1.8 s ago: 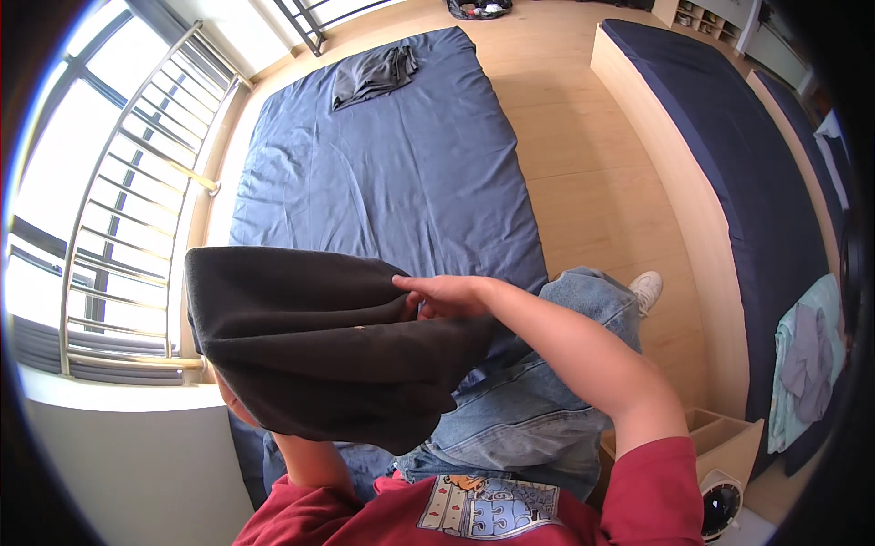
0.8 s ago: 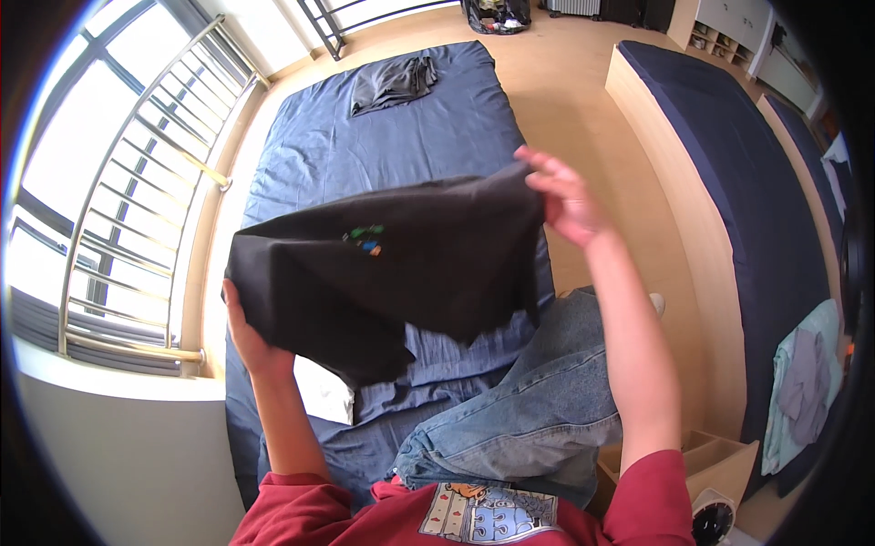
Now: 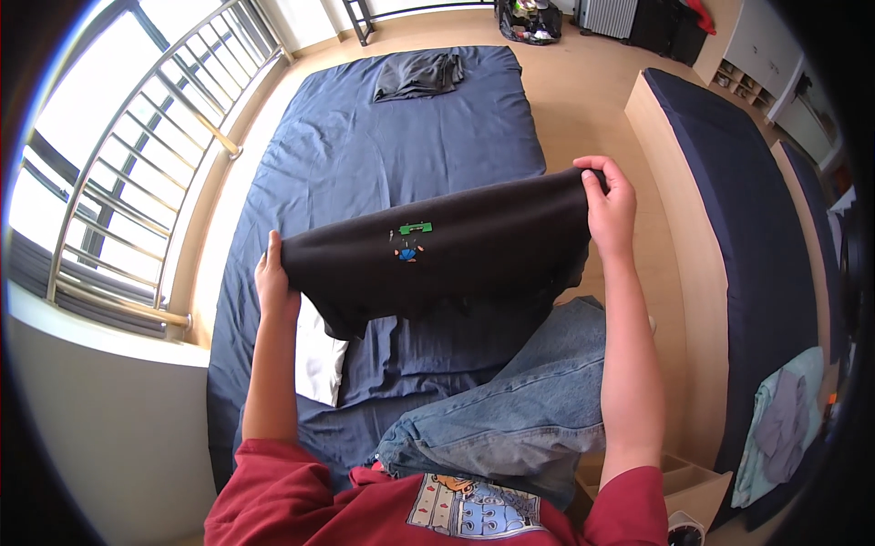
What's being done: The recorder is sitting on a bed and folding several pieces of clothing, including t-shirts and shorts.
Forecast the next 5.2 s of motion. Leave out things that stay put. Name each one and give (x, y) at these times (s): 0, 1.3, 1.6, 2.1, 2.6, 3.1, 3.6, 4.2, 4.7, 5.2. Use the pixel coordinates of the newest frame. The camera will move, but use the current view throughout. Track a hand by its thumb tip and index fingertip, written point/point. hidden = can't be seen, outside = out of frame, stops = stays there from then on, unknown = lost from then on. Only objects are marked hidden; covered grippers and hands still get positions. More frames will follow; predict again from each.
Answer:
black t-shirt with small green and blue print: (435, 257) (428, 208) (429, 196) (446, 220) (443, 204) (444, 210) (432, 190) (445, 224) (414, 148) (442, 264)
left hand: (270, 231)/(286, 240) (252, 190)/(265, 196) (253, 190)/(264, 190) (264, 196)/(269, 175) (278, 203)/(278, 184) (273, 185)/(270, 177) (248, 185)/(248, 176) (275, 197)/(274, 192) (228, 187)/(233, 185) (353, 346)/(352, 344)
right hand: (591, 170)/(582, 162) (625, 128)/(618, 124) (632, 137)/(627, 128) (616, 143)/(608, 122) (625, 154)/(614, 134) (643, 139)/(642, 129) (648, 127)/(647, 120) (632, 159)/(635, 157) (621, 121)/(620, 114) (576, 281)/(573, 280)

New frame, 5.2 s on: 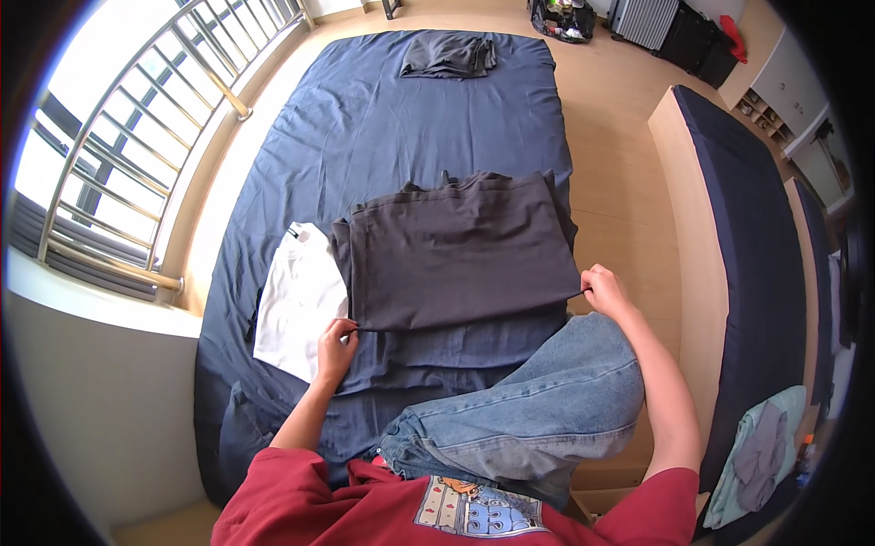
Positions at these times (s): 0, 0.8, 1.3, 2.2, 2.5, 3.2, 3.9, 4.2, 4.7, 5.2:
black t-shirt with small green and blue print: (458, 255) (459, 239) (526, 239) (469, 197) (508, 249) (497, 234) (461, 215) (465, 274) stops
left hand: (355, 331)/(354, 328) (353, 266)/(354, 261) (514, 167)/(516, 139) (384, 138)/(380, 134) (403, 173)/(402, 177) (370, 189)/(371, 192) (383, 286)/(385, 278) (429, 364)/(426, 358) (386, 248)/(374, 244) (374, 284)/(368, 283)
right hand: (589, 288)/(586, 286) (584, 241)/(580, 234) (526, 153)/(540, 131) (558, 227)/(567, 217) (609, 196)/(614, 187) (626, 207)/(638, 200) (565, 262)/(561, 255) (551, 334)/(551, 327) (547, 316)/(550, 310) (549, 311)/(552, 305)

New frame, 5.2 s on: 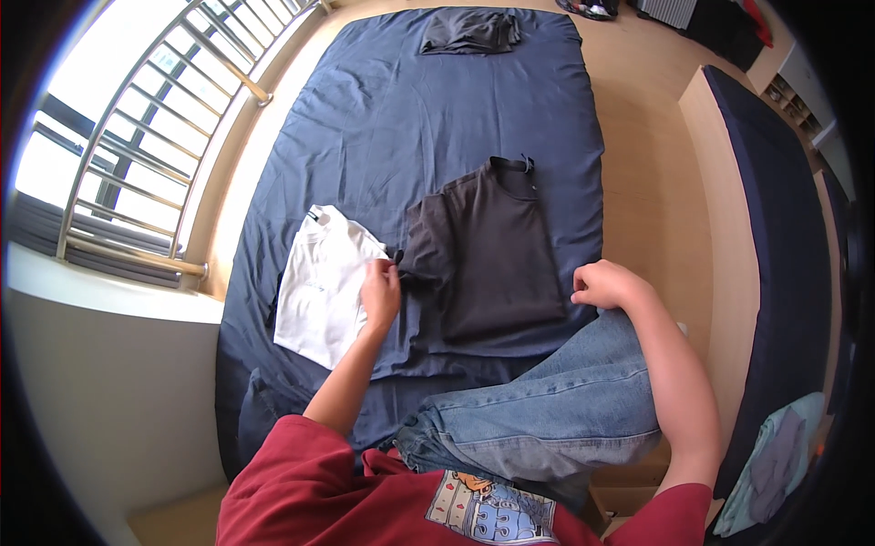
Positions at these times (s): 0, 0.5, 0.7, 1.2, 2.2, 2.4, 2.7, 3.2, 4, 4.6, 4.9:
left hand: (396, 267)/(390, 267) (375, 257)/(369, 260) (396, 296)/(393, 300) (460, 318)/(453, 315) (392, 279)/(385, 278) (394, 268)/(376, 265) (455, 273)/(448, 223) (493, 307)/(493, 289) (427, 295)/(421, 292) (455, 308)/(437, 307) (493, 304)/(477, 277)
right hand: (578, 300)/(582, 292) (577, 298)/(582, 289) (575, 297)/(579, 290) (568, 313)/(574, 305) (572, 302)/(578, 296) (568, 298)/(574, 291) (578, 304)/(582, 296) (573, 298)/(577, 292) (574, 299)/(580, 293) (573, 299)/(579, 294) (541, 296)/(549, 286)

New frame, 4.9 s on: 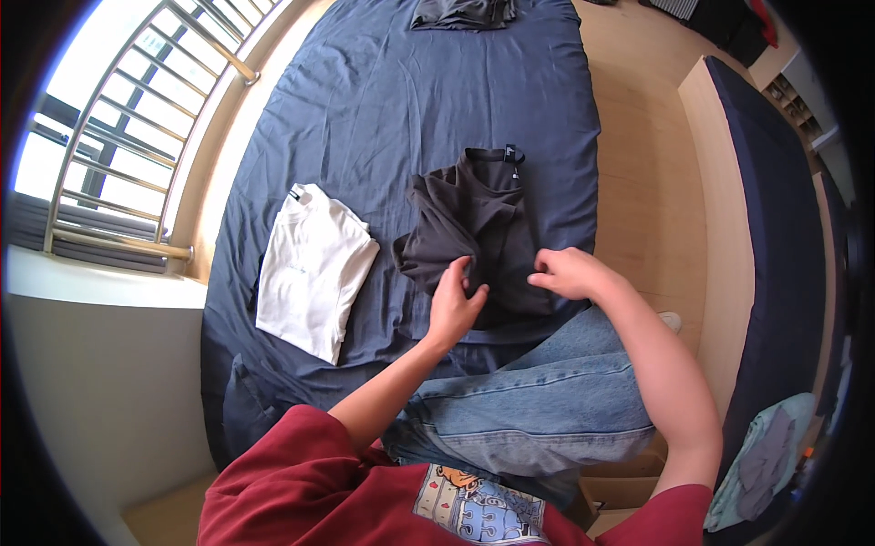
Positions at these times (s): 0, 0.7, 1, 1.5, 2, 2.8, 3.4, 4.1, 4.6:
black t-shirt with small green and blue print: (472, 235) (491, 230) (488, 229) (513, 161) (494, 208) (495, 220) (494, 214) (489, 216) (486, 223)
left hand: (483, 288)/(467, 258) (467, 230)/(475, 189) (445, 190)/(461, 181) (414, 131)/(429, 108) (401, 140)/(396, 121) (475, 231)/(469, 225) (472, 225)/(457, 233) (463, 244)/(454, 228) (451, 192)/(433, 209)
right hand: (534, 281)/(542, 270) (500, 260)/(503, 245) (512, 245)/(512, 231) (621, 171)/(620, 159) (587, 141)/(588, 121) (563, 251)/(560, 233) (536, 252)/(520, 239) (555, 224)/(551, 221) (569, 253)/(563, 244)

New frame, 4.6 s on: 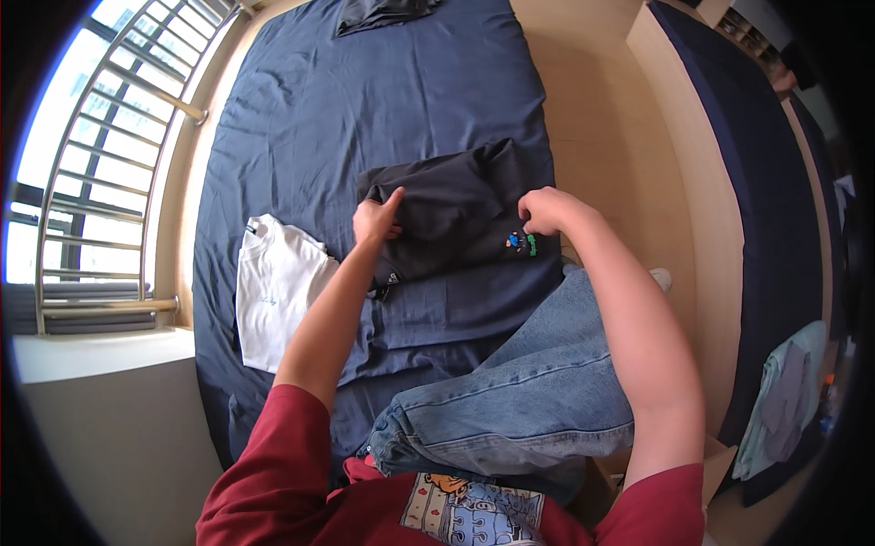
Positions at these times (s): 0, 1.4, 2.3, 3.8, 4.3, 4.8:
black t-shirt with small green and blue print: (444, 216) (438, 212) (443, 209) (422, 212) (389, 225) (389, 227)
left hand: (402, 193)/(389, 213) (492, 259)/(503, 218) (492, 273)/(487, 223) (477, 192)/(478, 191) (365, 268)/(370, 262) (358, 197)/(359, 211)
right hand: (533, 230)/(526, 222) (523, 231)/(528, 223) (536, 222)/(539, 212) (542, 213)/(545, 206) (541, 218)/(547, 214) (539, 226)/(545, 222)

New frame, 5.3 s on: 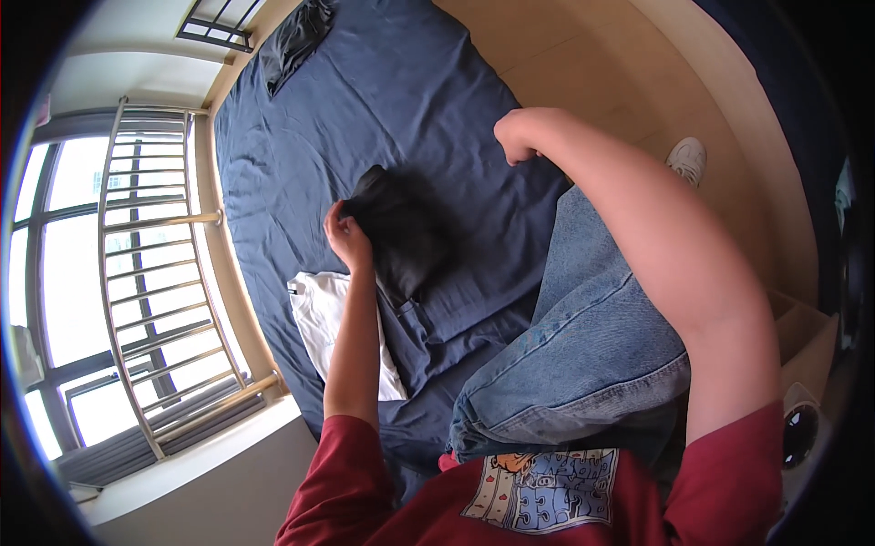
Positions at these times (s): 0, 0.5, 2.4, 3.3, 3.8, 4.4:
black t-shirt with small green and blue print: (394, 235) (390, 243) (284, 238) (284, 238) (284, 238) hidden
white t-shirt: (328, 332) (328, 332) (328, 332) (328, 332) (332, 346) (248, 297)
left hand: (351, 220)/(342, 204) (382, 216)/(360, 196) (305, 285)/(290, 277) (329, 350)/(340, 354) (357, 343)/(351, 344) (133, 355)/(131, 332)
right hand: (517, 159)/(523, 152) (513, 163)/(520, 154) (516, 162)/(523, 155) (510, 161)/(514, 152) (500, 161)/(508, 153) (469, 185)/(471, 172)

